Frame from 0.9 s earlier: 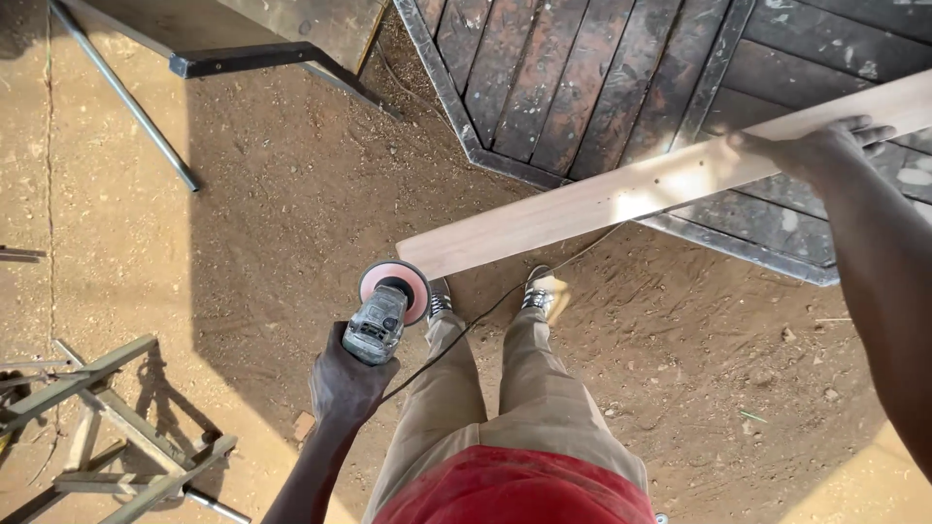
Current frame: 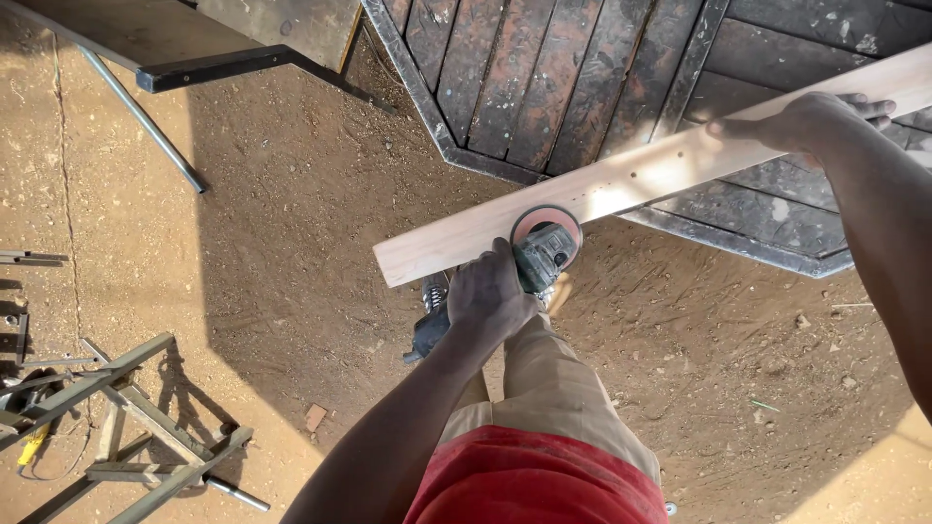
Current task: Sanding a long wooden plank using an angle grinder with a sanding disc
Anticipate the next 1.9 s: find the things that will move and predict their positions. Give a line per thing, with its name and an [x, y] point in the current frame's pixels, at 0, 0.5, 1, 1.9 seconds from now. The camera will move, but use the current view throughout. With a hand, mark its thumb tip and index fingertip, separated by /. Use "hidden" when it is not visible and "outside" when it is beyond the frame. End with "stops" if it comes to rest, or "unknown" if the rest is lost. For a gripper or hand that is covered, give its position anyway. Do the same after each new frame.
angle grinder with sanding disc: [533, 262] [358, 297] [508, 247] [478, 246]
left hand: [523, 297]/[499, 261] [371, 329]/[341, 307] [492, 279]/[466, 245] [483, 279]/[442, 257]
right hand: [709, 133]/[791, 138] [706, 130]/[807, 104] [707, 125]/[813, 154] [642, 167]/[713, 185]

